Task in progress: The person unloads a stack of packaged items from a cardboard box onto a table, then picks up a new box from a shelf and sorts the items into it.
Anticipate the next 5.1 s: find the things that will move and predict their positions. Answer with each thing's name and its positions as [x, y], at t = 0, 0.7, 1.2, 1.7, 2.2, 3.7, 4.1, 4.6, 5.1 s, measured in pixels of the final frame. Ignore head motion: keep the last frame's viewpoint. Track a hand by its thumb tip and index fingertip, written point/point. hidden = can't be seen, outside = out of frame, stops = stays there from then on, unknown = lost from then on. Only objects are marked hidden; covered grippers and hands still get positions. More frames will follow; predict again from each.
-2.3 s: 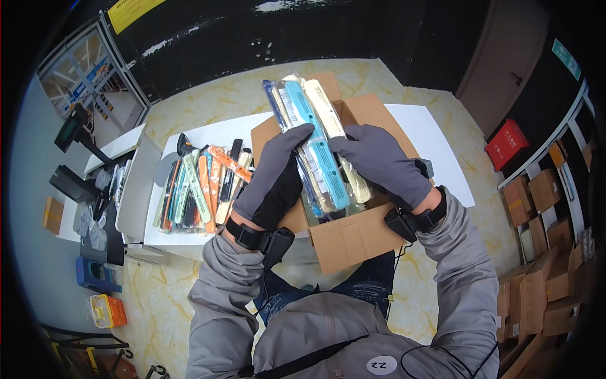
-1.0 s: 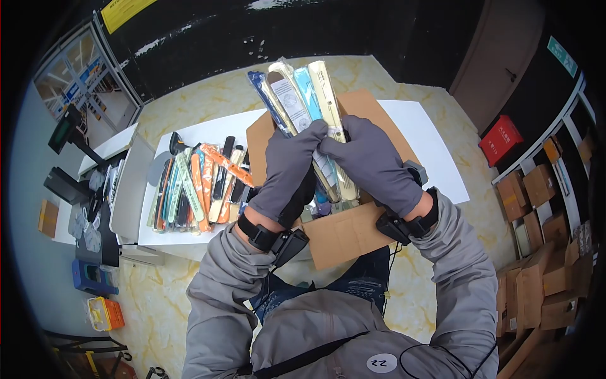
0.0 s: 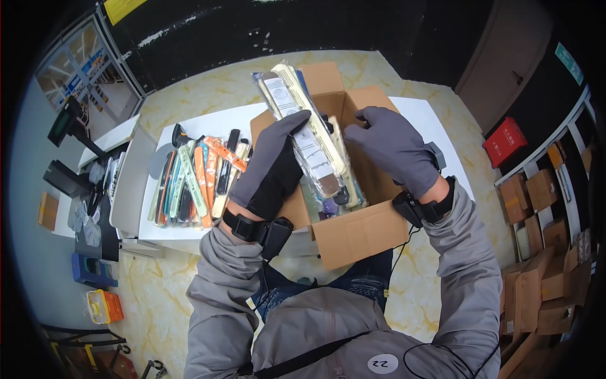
bunch of blue, cream and green packaged strips: [305, 135] [310, 127] [311, 124] [312, 127] [310, 122] [302, 139] [297, 126] stops
packaged strip with white label: [301, 133] [321, 115] [328, 107] [330, 104] [335, 102] [352, 179] hidden hidden hidden
navy packaged strip: hidden [301, 130] [306, 131] [306, 134] [303, 133] [291, 136] [292, 135] [302, 98] [318, 105]
cream packaged strip: hidden hidden hidden hidden [308, 103] [300, 119] [296, 107] [309, 113] [321, 119]
left hand: [303, 113]/[317, 112] [314, 111]/[323, 111] [317, 120]/[323, 117] [319, 140]/[327, 124] [317, 141]/[330, 127] [296, 113]/[313, 110] [307, 132]/[311, 118] [304, 126]/[312, 118] [309, 117]/[315, 117]
right hand: [350, 130]/[362, 119] [327, 140]/[339, 132] [342, 126]/[345, 130] [340, 128]/[338, 135] [341, 132]/[339, 135] [352, 149]/[362, 143] [313, 155]/[325, 122] [322, 133]/[328, 120] [337, 112]/[333, 124]

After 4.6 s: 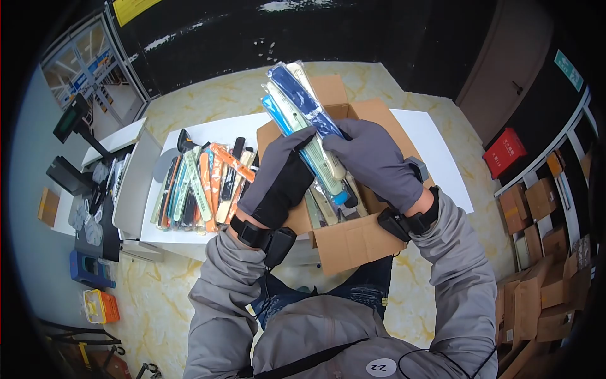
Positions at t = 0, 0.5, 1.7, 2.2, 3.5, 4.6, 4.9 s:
bunch of blue, cream and green packaged strips: [309, 135] [306, 137] [308, 145] [307, 145] [310, 144] [310, 148] [307, 151]
navy packaged strip: [309, 109] [324, 116] [360, 120] [350, 188] [352, 200] stops
cream packaged strip: [314, 123] [326, 130] [312, 120] [313, 120] [338, 116] [338, 121] [359, 132]
left hand: [309, 136]/[317, 128] [314, 127]/[320, 128] [314, 139]/[319, 129] [305, 128]/[314, 125] [309, 129]/[319, 126] [315, 138]/[322, 131] [306, 122]/[322, 117]
right hand: [327, 143]/[332, 131] [342, 124]/[337, 135] [369, 124]/[373, 132] [351, 151]/[356, 145] [344, 132]/[345, 131] [336, 138]/[335, 139] [354, 139]/[362, 142]

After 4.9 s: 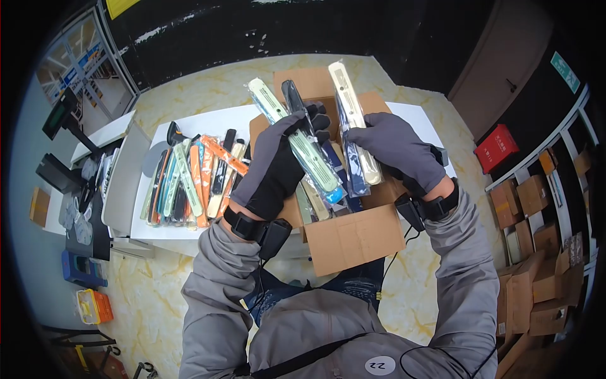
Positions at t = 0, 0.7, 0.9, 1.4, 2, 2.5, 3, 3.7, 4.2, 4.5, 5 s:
bunch of blue, cream and green packaged strips: [301, 142] [303, 142] [303, 140] [308, 141] [310, 140] [312, 134] [338, 120] [325, 172] hidden hidden hidden
black packaged strip: [305, 123] [310, 128] [314, 127] [357, 110] [327, 142] [327, 129] [340, 129] [315, 163] hidden hidden hidden
bright blue packaged strip: hidden hidden hidden hidden [305, 148] [304, 144] [302, 140] [270, 144] [292, 148] [301, 146] [325, 165]
left hand: [300, 113]/[317, 108] [300, 115]/[316, 108] [303, 117]/[320, 110] [315, 114]/[335, 116] [306, 123]/[317, 116] [316, 134]/[322, 121] [315, 123]/[324, 115] [246, 107]/[273, 99] [275, 110]/[301, 107] [282, 124]/[301, 115] [156, 168]/[157, 162]
right hand: [349, 131]/[357, 134] [333, 138]/[340, 145] [329, 140]/[336, 145] [359, 98]/[356, 108] [326, 129]/[331, 138] [328, 118]/[334, 122] [336, 123]/[336, 131] [323, 149]/[332, 153] [319, 148]/[323, 151] [321, 164]/[325, 165] [341, 158]/[342, 156]

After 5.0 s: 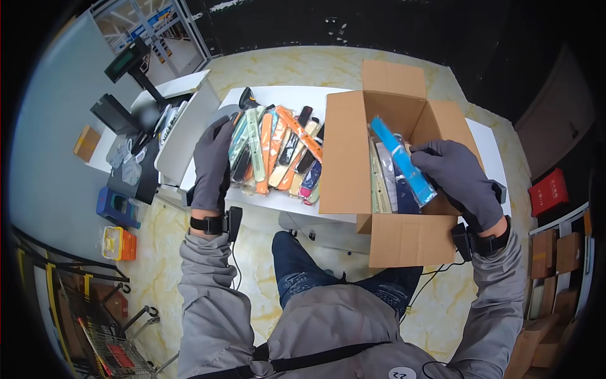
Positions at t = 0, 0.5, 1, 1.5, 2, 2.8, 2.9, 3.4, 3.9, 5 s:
bright blue packaged strip: [402, 161] [374, 183] [374, 183] [374, 183] [374, 183] [374, 183] [374, 183] [374, 183] [374, 183] hidden
bunch of orange, pink and green packaged strips: [219, 144] [219, 144] [222, 136] [220, 135] [193, 125] [334, 88] [332, 84] [330, 86] [322, 85] [379, 106]
black packaged strip: hidden hidden hidden hidden [201, 123] [360, 83] [362, 81] [384, 84] [367, 135] hidden
red-orange packaged strip: hidden hidden hidden hidden hidden hidden hidden [346, 89] [333, 86] [380, 125]
pink packaged strip: hidden hidden hidden hidden hidden hidden hidden [351, 74] [333, 73] hidden
left hand: [227, 125]/[227, 120] [224, 145]/[213, 149] [226, 149]/[218, 152] [222, 154]/[214, 153] [201, 141]/[199, 146] [357, 110]/[371, 115] [357, 108]/[368, 113] [353, 95]/[363, 102] [334, 83]/[348, 88] [375, 112]/[379, 114]
right hand: [418, 158]/[418, 157] [425, 179]/[417, 167] [426, 175]/[417, 163] [430, 173]/[421, 161] [430, 175]/[420, 163] [402, 115]/[392, 120] [387, 107]/[383, 115] [383, 93]/[383, 110] [371, 136]/[385, 151] [395, 100]/[395, 111]

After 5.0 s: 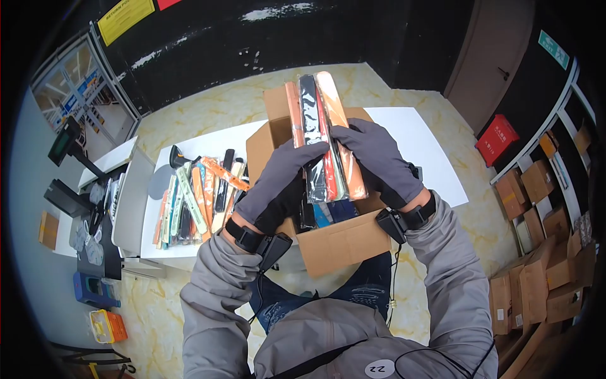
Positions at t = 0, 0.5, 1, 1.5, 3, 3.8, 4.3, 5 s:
bunch of orange, pink and green packaged strips: [325, 138] [324, 139] [337, 147] [344, 142] [343, 140] [332, 134] [337, 137] [318, 134]
red-orange packaged strip: [327, 152] [328, 154] [339, 146] [350, 139] [372, 144] [385, 127] [378, 143] [379, 163]
pink packaged strip: hidden hidden hidden [335, 132] [349, 136] [352, 135] [358, 138] [370, 176]
left hand: [321, 142]/[322, 141] [331, 147]/[330, 142] [345, 165]/[338, 153] [351, 145]/[346, 144] [359, 149]/[353, 145] [351, 142]/[348, 133] [356, 140]/[349, 136] [319, 125]/[329, 123]
right hand: [336, 128]/[336, 135] [335, 128]/[337, 133] [325, 146]/[337, 152] [362, 129]/[354, 138] [356, 139]/[353, 139] [371, 125]/[371, 127] [362, 134]/[360, 142] [359, 156]/[370, 156]

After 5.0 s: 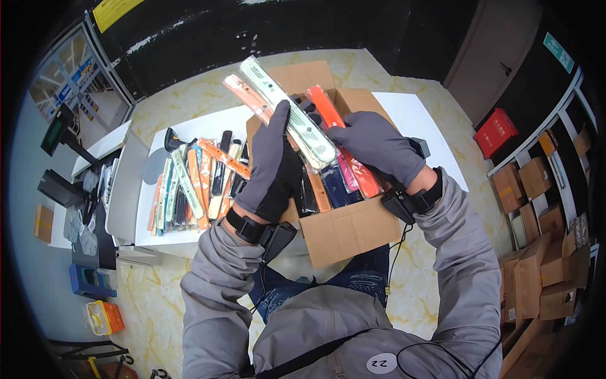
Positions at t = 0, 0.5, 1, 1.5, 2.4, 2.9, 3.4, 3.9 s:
bunch of orange, pink and green packaged strips: [284, 114] [296, 113] [295, 113] [311, 114] [293, 104] [281, 104] [323, 119] [350, 137]
red-orange packaged strip: [345, 142] [326, 192] stops
pink packaged strip: [341, 159] [329, 103] [348, 176] [341, 193] [341, 193] [341, 193] hidden hidden
pale green packaged strips: [289, 113] [302, 112] [303, 111] [320, 114] [339, 112] [345, 144] [347, 170] hidden
left hand: [282, 103]/[297, 101] [310, 122]/[306, 114] [305, 108]/[311, 106] [321, 125]/[322, 115] [315, 114]/[318, 115] [299, 109]/[310, 107] [338, 135]/[336, 141] [296, 113]/[301, 113]
right hand: [328, 137]/[345, 137] [332, 112]/[336, 123] [340, 133]/[353, 139] [332, 104]/[337, 119] [336, 104]/[336, 109] [332, 134]/[349, 129] [317, 115]/[331, 124] [339, 125]/[356, 126]

